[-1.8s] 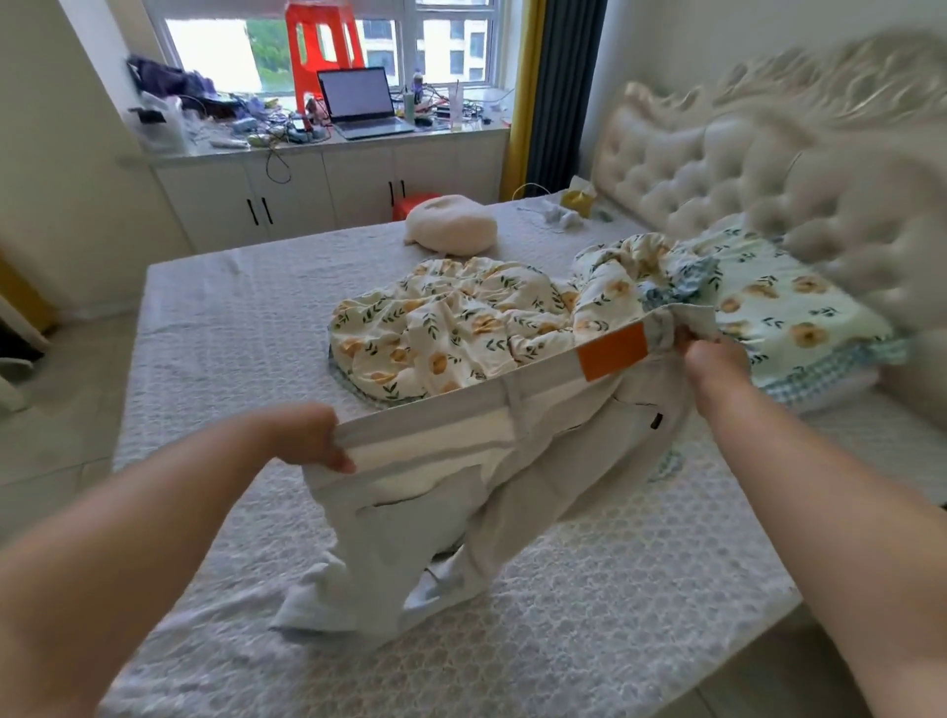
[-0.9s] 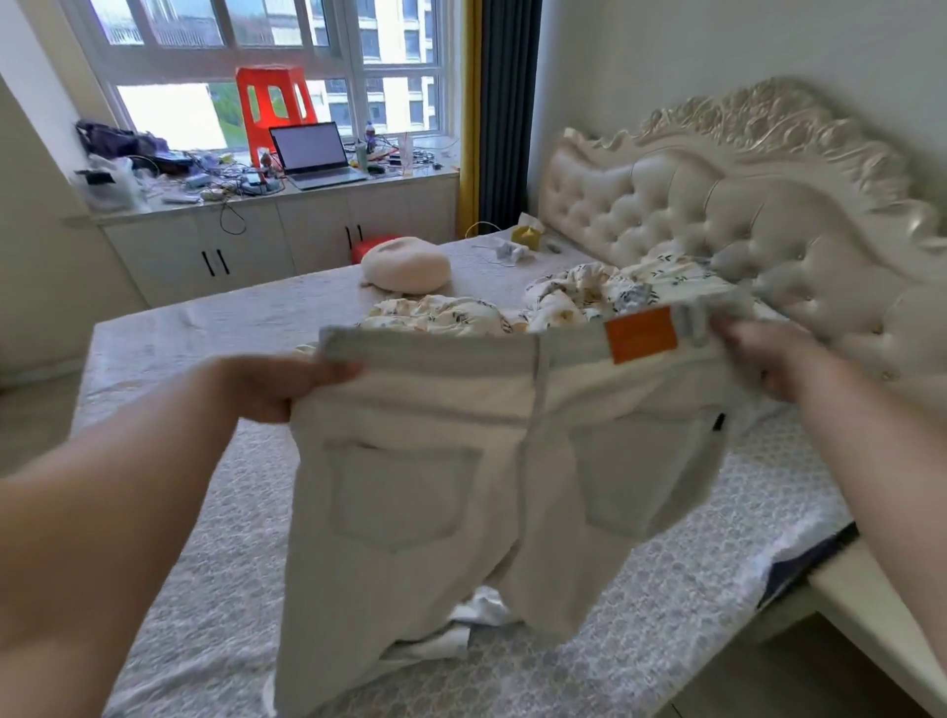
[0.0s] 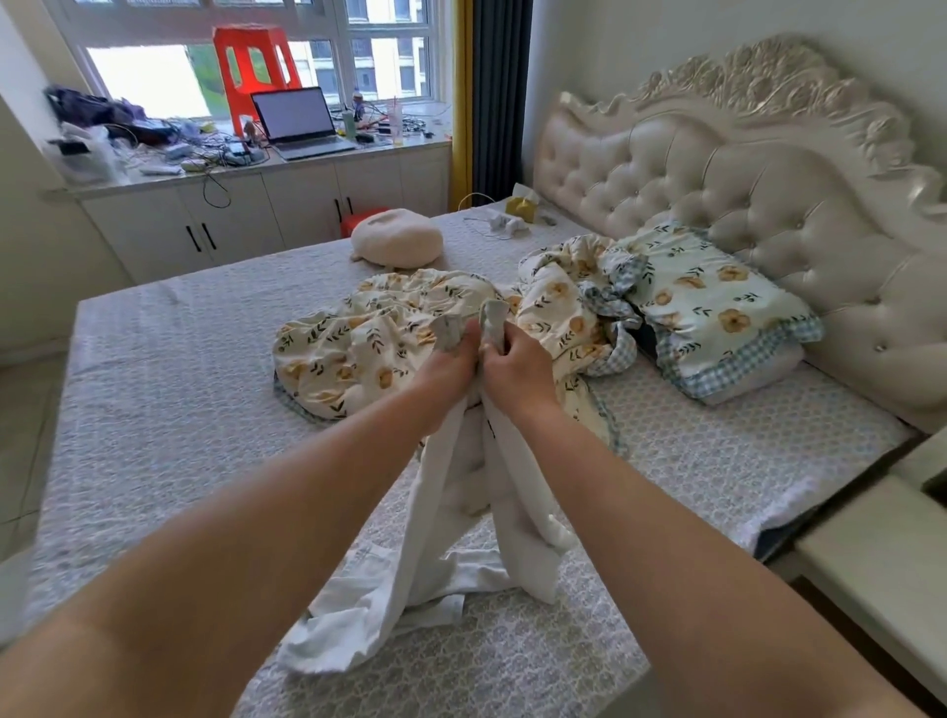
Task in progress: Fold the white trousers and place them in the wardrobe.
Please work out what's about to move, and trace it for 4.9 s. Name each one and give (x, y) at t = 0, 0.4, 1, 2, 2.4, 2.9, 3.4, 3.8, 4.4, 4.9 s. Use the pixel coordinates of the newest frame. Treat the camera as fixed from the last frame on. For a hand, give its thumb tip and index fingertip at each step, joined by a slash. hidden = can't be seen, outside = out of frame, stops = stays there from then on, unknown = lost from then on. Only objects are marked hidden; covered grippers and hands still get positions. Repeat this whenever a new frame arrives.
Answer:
white trousers: (451, 503) (445, 491) (440, 506) (515, 483) (564, 486) (560, 546) (542, 373) (510, 402) (509, 420) (536, 406)
left hand: (480, 310)/(492, 349) (467, 340)/(466, 342) (446, 401)/(462, 387) (458, 306)/(461, 322) (496, 323)/(504, 345) (507, 415)/(498, 429) (498, 256)/(458, 277) (500, 437)/(470, 440) (524, 499)/(512, 504) (538, 510)/(552, 520)
right hand: (489, 338)/(483, 342) (504, 385)/(477, 375) (508, 475)/(491, 399) (636, 347)/(576, 368) (664, 344)/(643, 349) (631, 456)/(626, 457) (593, 267)/(604, 269) (559, 435)/(566, 428) (531, 491)/(534, 487) (607, 464)/(609, 453)

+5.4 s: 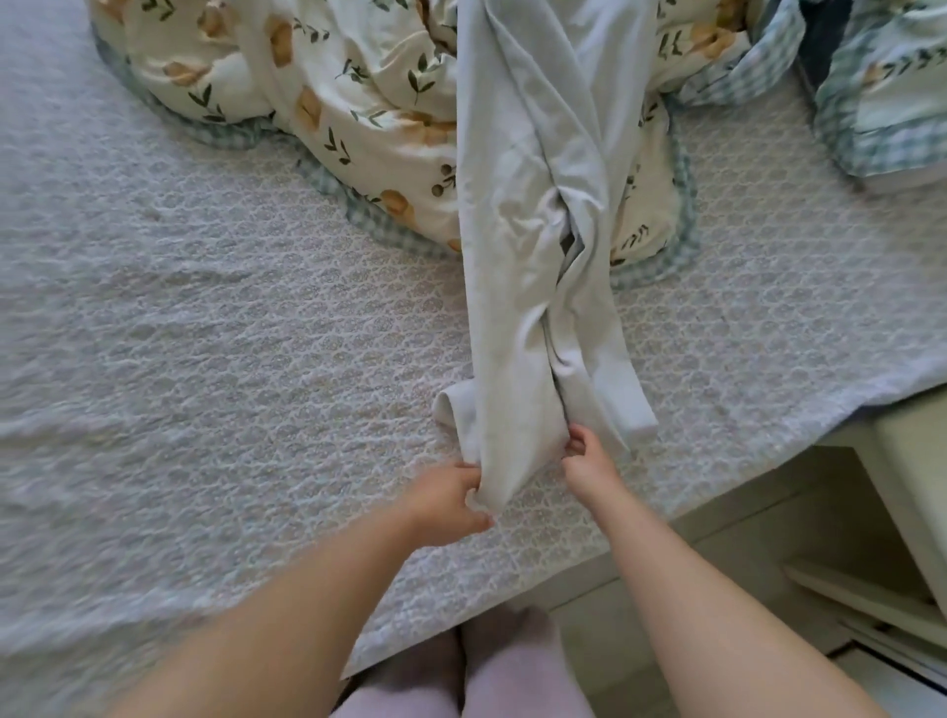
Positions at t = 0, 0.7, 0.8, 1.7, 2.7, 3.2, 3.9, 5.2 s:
white trousers: (540, 222) (531, 261) (526, 276) (543, 250) (558, 243) (546, 246) (503, 291) (490, 337)
left hand: (495, 510)/(499, 480) (496, 561)/(514, 558) (483, 552)/(499, 568) (562, 414)/(538, 397) (611, 409)/(588, 398) (565, 441)/(570, 440) (427, 448)/(426, 449) (401, 599)/(394, 597)
right hand: (562, 463)/(562, 428) (539, 445)/(496, 453) (506, 471)/(478, 476) (593, 442)/(603, 430) (582, 484)/(576, 430) (585, 554)/(585, 512) (521, 492)/(522, 480) (508, 595)/(503, 606)

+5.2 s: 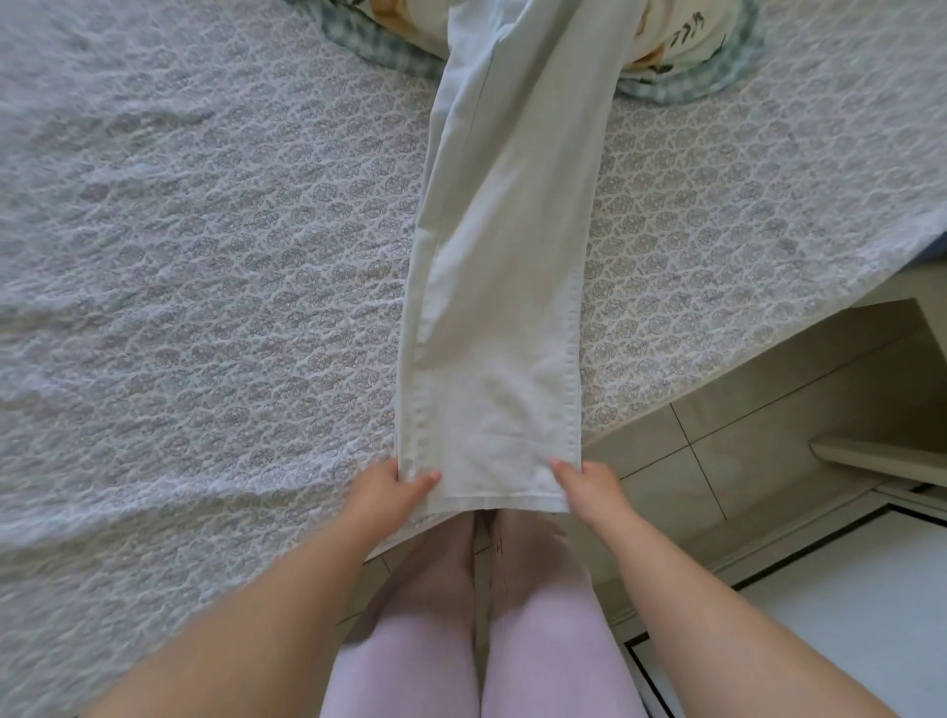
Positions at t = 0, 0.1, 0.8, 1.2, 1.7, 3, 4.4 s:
white trousers: (515, 163) (515, 150) outside outside outside (558, 143) (538, 169)
left hand: (435, 467)/(426, 470) (424, 472)/(419, 480) (382, 262)/(383, 322) outside outside (491, 198)/(465, 181) (445, 471)/(439, 380)
right hand: (551, 457)/(546, 471) (554, 466)/(548, 478) (672, 305)/(664, 326) outside/(737, 50) outside (613, 235)/(608, 255) (546, 474)/(537, 400)

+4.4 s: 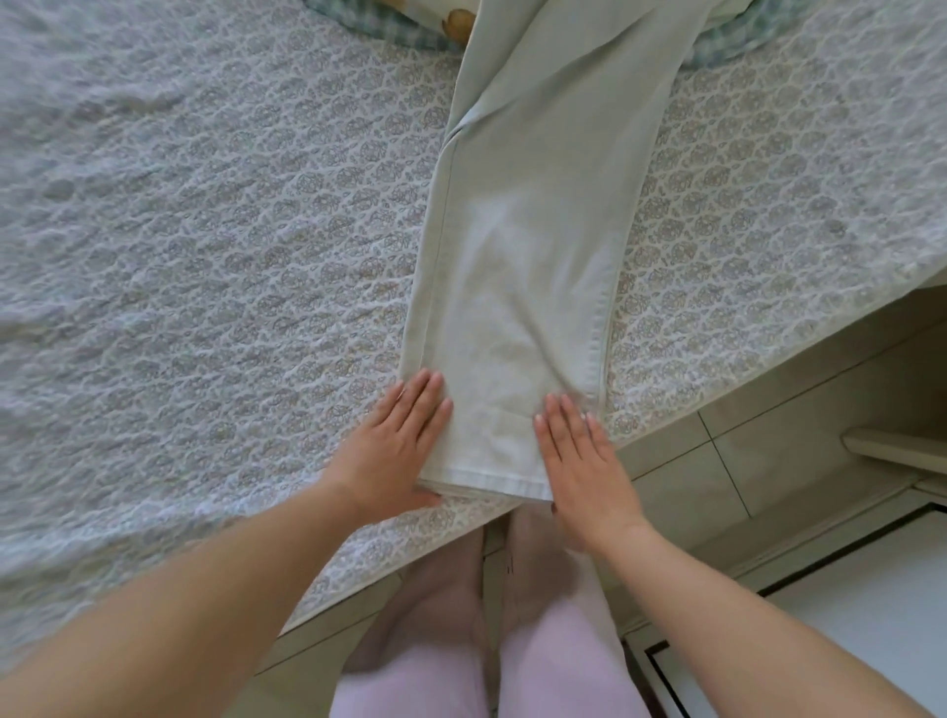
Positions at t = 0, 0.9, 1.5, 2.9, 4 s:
white trousers: (547, 148) (570, 112) (601, 71) (583, 106) (601, 107)
left hand: (450, 488)/(441, 389) (419, 480)/(443, 485) (472, 295)/(483, 289) (481, 235)/(438, 232) (616, 116)/(578, 118)
right hand: (561, 488)/(550, 407) (591, 506)/(566, 500) (632, 308)/(614, 303) (622, 262)/(649, 260) (599, 266)/(604, 220)

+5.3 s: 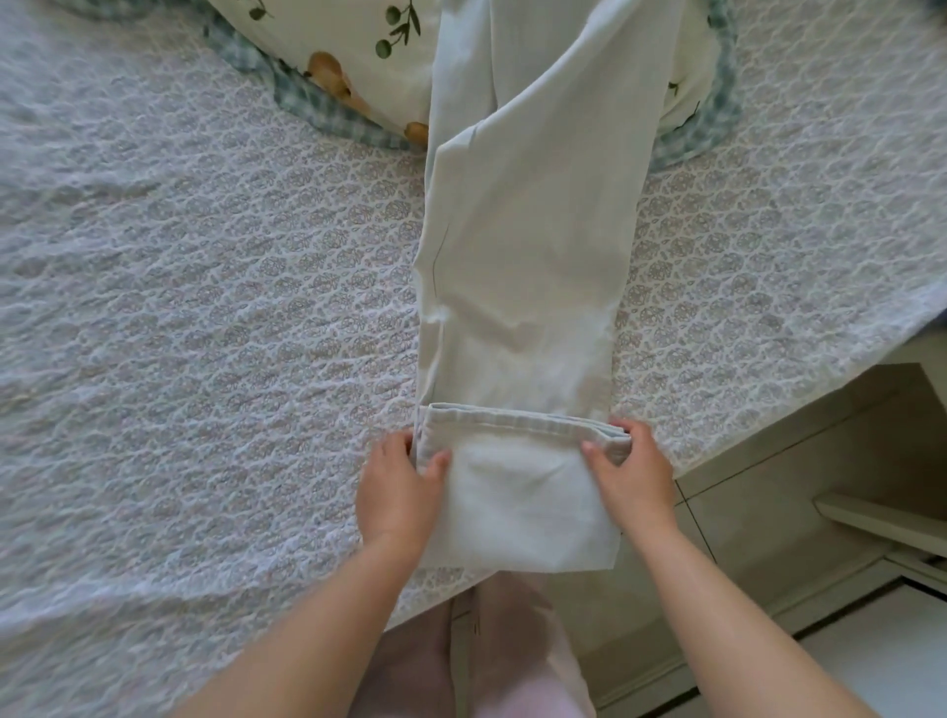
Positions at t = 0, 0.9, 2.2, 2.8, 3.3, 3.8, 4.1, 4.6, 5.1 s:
white trousers: (533, 222) (530, 244) (538, 222) (542, 197) (543, 196) (541, 190) (540, 194) (546, 204) (551, 184)
left hand: (440, 442)/(422, 447) (421, 442)/(415, 444) (443, 352)/(440, 360) (448, 311)/(434, 331) (436, 315)/(430, 334) (406, 285)/(402, 315) (420, 324)/(412, 341) (399, 359)/(397, 373) (473, 282)/(475, 307)
right hand: (584, 438)/(605, 420) (586, 451)/(599, 447) (638, 332)/(583, 339) (602, 348)/(598, 368) (585, 336)/(625, 338) (626, 343)/(614, 359) (607, 370)/(607, 381) (600, 411)/(627, 404) (619, 270)/(596, 301)

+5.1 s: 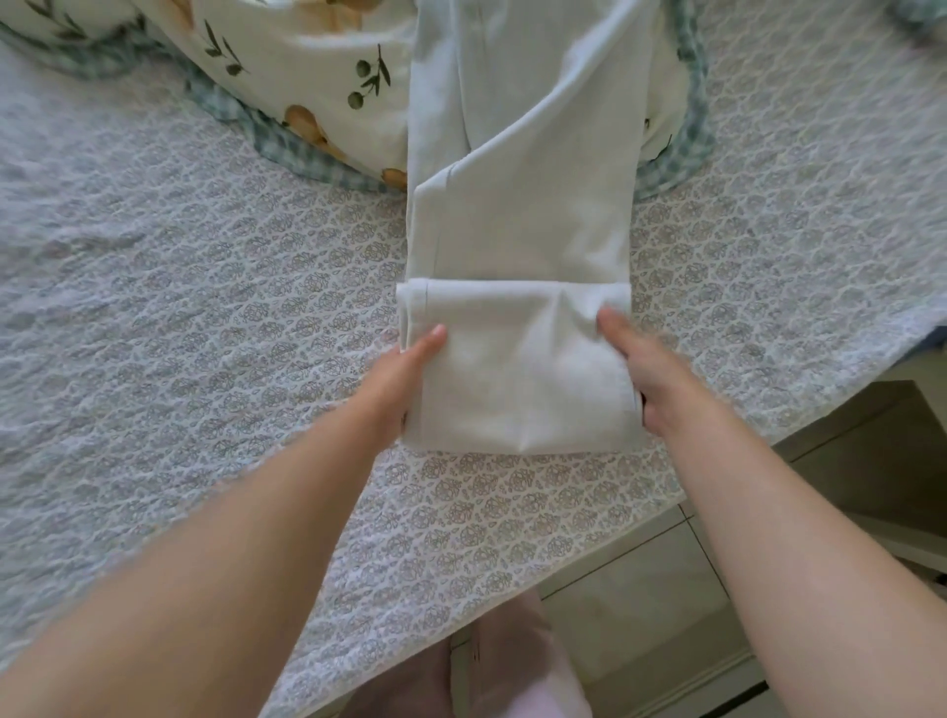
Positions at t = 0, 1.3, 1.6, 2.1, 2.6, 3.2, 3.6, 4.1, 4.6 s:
white trousers: (521, 229) (549, 151) (537, 226) (513, 357) (521, 329) (545, 219) (530, 211) (537, 154) (511, 114)
left hand: (448, 327)/(452, 349) (434, 246)/(418, 278) (422, 354)/(412, 355) (416, 421)/(383, 393) (509, 255)/(507, 263) (430, 46)/(420, 45) (465, 160)/(462, 176) (477, 14)/(481, 28) (394, 31)/(405, 47)
right hand: (593, 309)/(575, 338) (648, 252)/(657, 283) (618, 366)/(621, 383) (586, 430)/(634, 420) (603, 270)/(589, 282) (697, 65)/(685, 64) (601, 73)/(575, 26) outside outside

